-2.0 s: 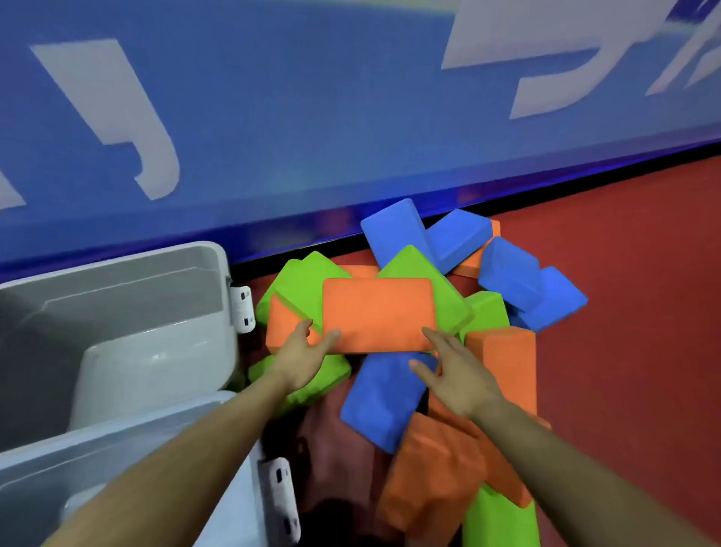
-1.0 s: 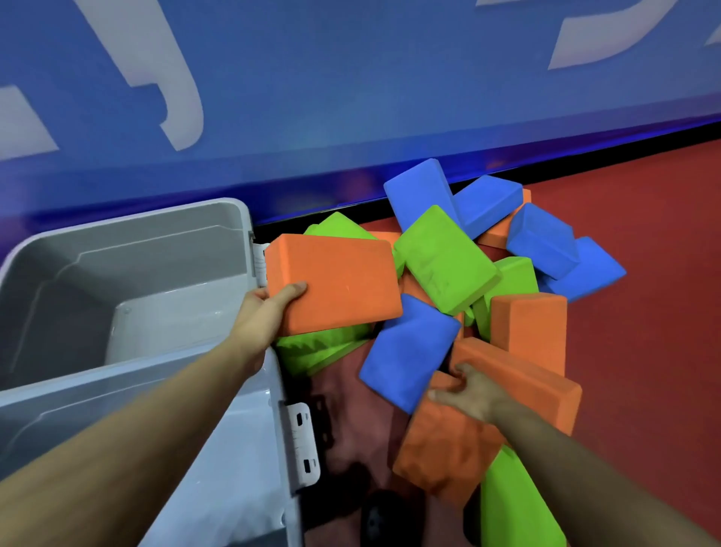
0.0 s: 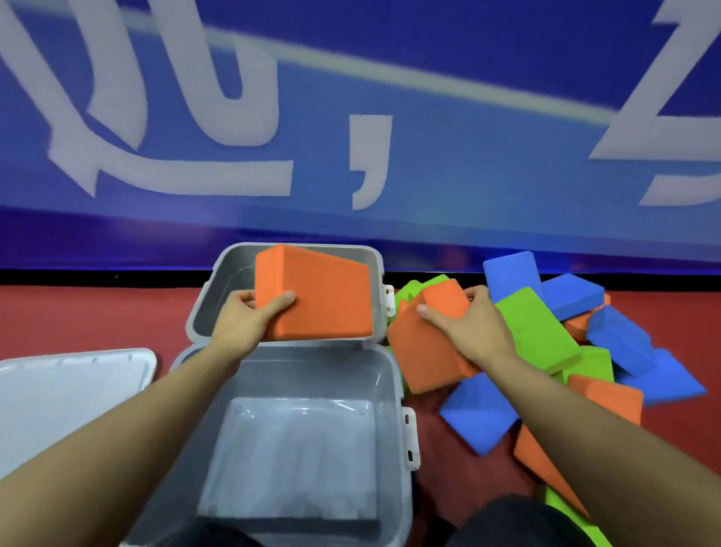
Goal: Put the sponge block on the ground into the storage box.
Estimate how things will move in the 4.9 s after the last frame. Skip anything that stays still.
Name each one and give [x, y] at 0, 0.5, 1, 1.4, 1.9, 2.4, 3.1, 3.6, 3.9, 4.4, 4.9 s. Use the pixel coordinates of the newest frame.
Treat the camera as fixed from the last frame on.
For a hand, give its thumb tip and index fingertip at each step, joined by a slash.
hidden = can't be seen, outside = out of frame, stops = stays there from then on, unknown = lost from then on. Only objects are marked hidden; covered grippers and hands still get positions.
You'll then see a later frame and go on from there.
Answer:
orange sponge block: [315, 294] [208, 421] [218, 467] [210, 481] [207, 460] stops
orange sponge block: [430, 338] [283, 418] [256, 475] [255, 474] [271, 481] stops
blue sponge block: [480, 412] [480, 412] [480, 412] [480, 412] [480, 412] [480, 412] [482, 413] [485, 414] [480, 392] [368, 337] [284, 371]
orange sponge block: [549, 465] [549, 465] [549, 465] [549, 465] [549, 465] [549, 465] [569, 466] [571, 459] [581, 416] [480, 357] [377, 381]
left hand: [298, 292]/[270, 296] [199, 422]/[157, 415] [223, 479]/[188, 463] [233, 439]/[203, 416] [343, 369]/[321, 342] [482, 389]/[460, 355] [518, 397]/[515, 367] [512, 419]/[502, 378] [516, 392]/[490, 351] [398, 327]/[368, 291] [290, 376]/[277, 330]
right hand: [417, 308]/[459, 299] [262, 404]/[308, 378] [237, 470]/[278, 440] [248, 446]/[279, 418] [361, 379]/[385, 352] [527, 398]/[547, 385] [584, 438]/[606, 434] [587, 430]/[620, 432] [612, 399]/[633, 385] [482, 314]/[521, 296] [332, 348]/[369, 315]

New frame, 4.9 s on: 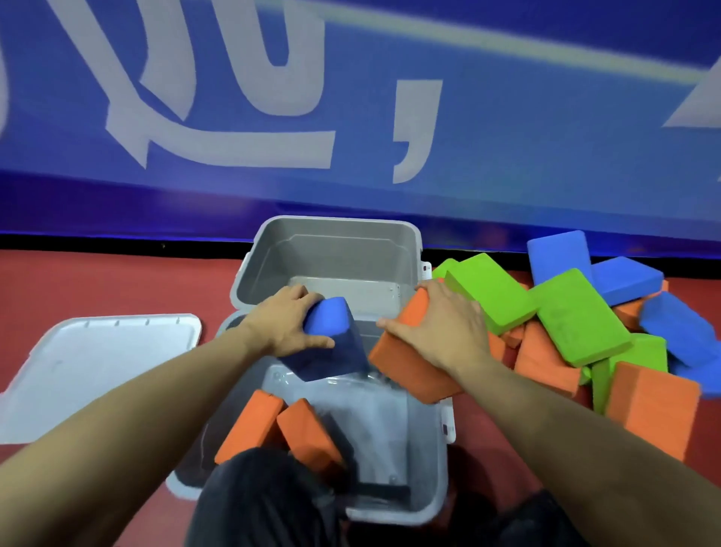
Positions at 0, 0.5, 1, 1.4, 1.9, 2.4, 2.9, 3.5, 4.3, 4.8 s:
blue sponge block: [326, 341] [322, 353] [347, 374] [381, 395] [370, 395] stops
orange sponge block: [419, 355] [389, 385] [386, 467] [376, 452] stops
green sponge block: [491, 291] [491, 291] [491, 291] [491, 291] [491, 291] [491, 291] [490, 290] [495, 292] [354, 257] [297, 331]
green sponge block: [578, 316] [578, 316] [578, 316] [578, 316] [578, 316] [578, 316] [575, 317] [566, 323] [447, 288] [378, 334]
left hand: [336, 344]/[321, 300] [318, 365]/[323, 320] [343, 396]/[349, 350] [377, 415]/[382, 369] [401, 390]/[398, 352] [481, 332]/[455, 313] [515, 318]/[502, 328] [503, 306]/[489, 317] [348, 242]/[309, 227] [295, 335]/[276, 296]
right hand: [379, 318]/[416, 288] [341, 373]/[366, 325] [338, 432]/[365, 408] [396, 409]/[415, 388] [419, 389]/[436, 375] [512, 342]/[533, 334] [578, 341]/[639, 348] [572, 329]/[619, 345] [457, 285]/[498, 261] [354, 333]/[376, 289]

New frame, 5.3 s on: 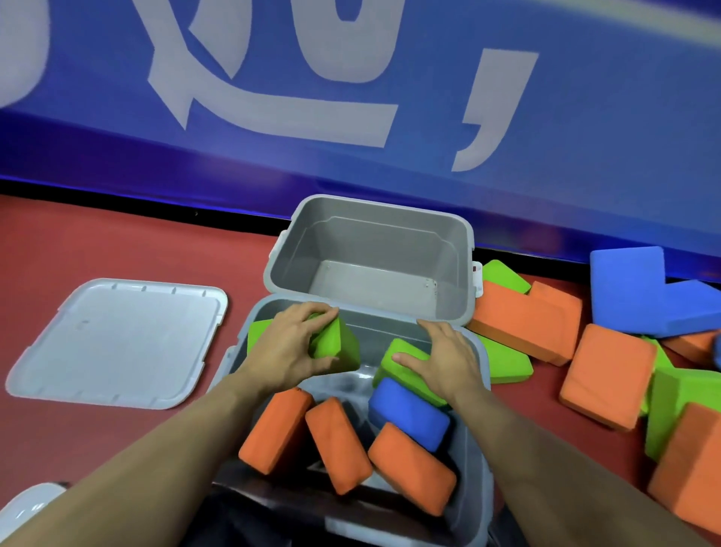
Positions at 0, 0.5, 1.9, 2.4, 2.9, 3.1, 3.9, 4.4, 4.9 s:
green sponge block: [315, 344] [331, 374] stops
green sponge block: [408, 368] [392, 362] [434, 377] stops
orange sponge block: [519, 321] [519, 321] [519, 321] [513, 318] [555, 325] [570, 304] [302, 309] [264, 316] [280, 342]
orange sponge block: [607, 376] [607, 376] [607, 376] [612, 371] [631, 377] [661, 361] [430, 361] [400, 345] [375, 356]
left hand: [340, 362]/[335, 311] [339, 380]/[348, 336] [556, 338]/[517, 316] [507, 310]/[470, 306] [550, 310]/[516, 306] [571, 291]/[514, 277] [269, 309]/[250, 332] [268, 333]/[220, 299] [288, 354]/[245, 321]
right hand: [394, 353]/[420, 319] [379, 354]/[399, 330] [623, 388]/[657, 385] [601, 391]/[641, 411] [631, 387]/[670, 412] [658, 376]/[704, 404] [443, 364]/[473, 374] [404, 344]/[452, 325] [389, 345]/[420, 347]

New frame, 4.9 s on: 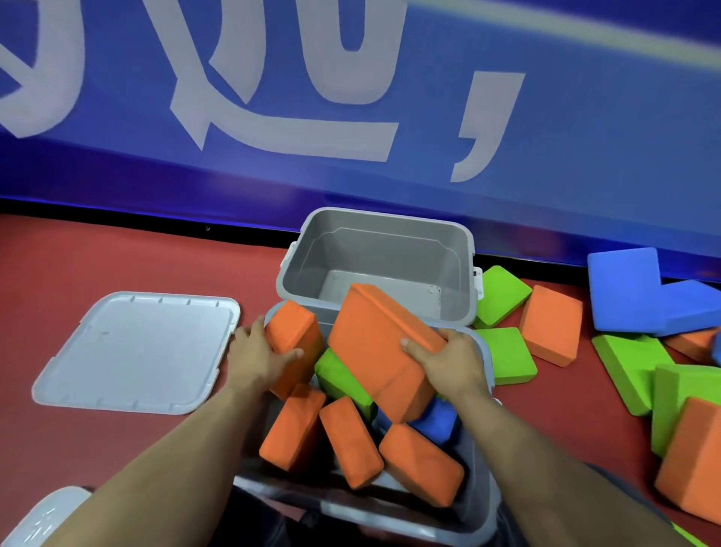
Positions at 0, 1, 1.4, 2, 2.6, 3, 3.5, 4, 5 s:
orange sponge block: [384, 351] [405, 380] stops
orange sponge block: [692, 458] [692, 458] [692, 458] [692, 458] [709, 458] outside [471, 259] [321, 346] outside
green sponge block: outside outside outside outside outside outside [603, 373] [421, 385] [410, 391]
blue-gray plastic storage box: [366, 423] [366, 423] [366, 423] [366, 423] [366, 423] [366, 423] [366, 423] [366, 423] [351, 415]
left hand: [303, 352]/[262, 323] [366, 318]/[338, 295] [566, 349]/[525, 318] outside/[665, 426] outside/[699, 441] outside [414, 217]/[389, 247] [287, 306]/[295, 327] [251, 351]/[248, 377]
right hand: [397, 338]/[426, 343] [449, 359]/[466, 336] [670, 412]/[691, 393] [715, 533]/outside outside outside [644, 317]/[679, 327] [455, 317]/[454, 331] [477, 375]/[481, 391]

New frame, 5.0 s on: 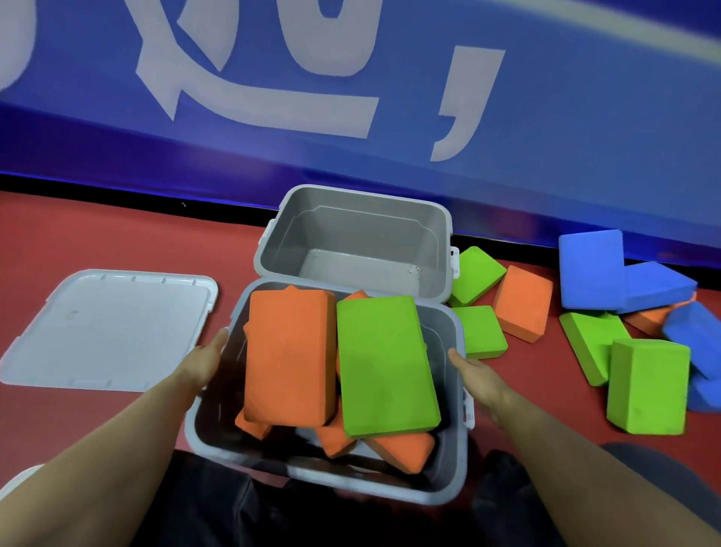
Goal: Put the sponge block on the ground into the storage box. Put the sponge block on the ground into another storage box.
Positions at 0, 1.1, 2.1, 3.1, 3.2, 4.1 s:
green sponge block: [385, 364] [385, 364] outside outside outside hidden
blue-gray plastic storage box: [329, 389] [389, 412] [583, 473] [638, 452] stops
gray plastic storage box: [357, 241] [357, 241] [357, 241] [357, 241] [357, 241] [348, 276]
left hand: [227, 326]/[225, 352] [314, 310]/[297, 368] [527, 352]/[510, 393] [429, 290]/[424, 316] [392, 285]/[381, 301] [369, 333]/[347, 328]
right hand: [448, 348]/[452, 363] [546, 354]/[527, 382] [669, 347]/[679, 349] [503, 311]/[514, 296] [460, 298]/[472, 286] [419, 331]/[428, 337]

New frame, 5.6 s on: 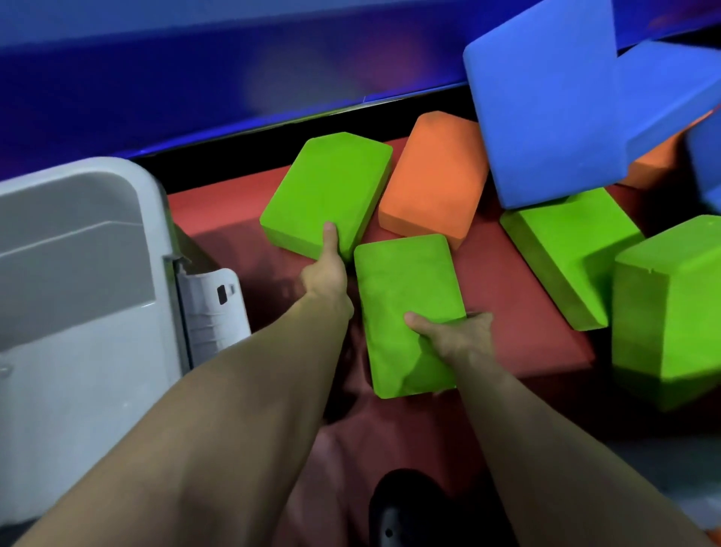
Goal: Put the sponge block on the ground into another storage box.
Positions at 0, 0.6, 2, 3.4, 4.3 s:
green sponge block: [328, 195] [306, 185] outside outside hidden
green sponge block: [410, 315] [397, 323] outside outside hidden
left hand: [332, 218]/[328, 257] [329, 212]/[321, 247] outside [446, 375]/[347, 275] outside/[591, 239]
right hand: [397, 316]/[459, 319] [381, 322]/[438, 345] outside [567, 273]/[626, 230] [720, 212]/outside

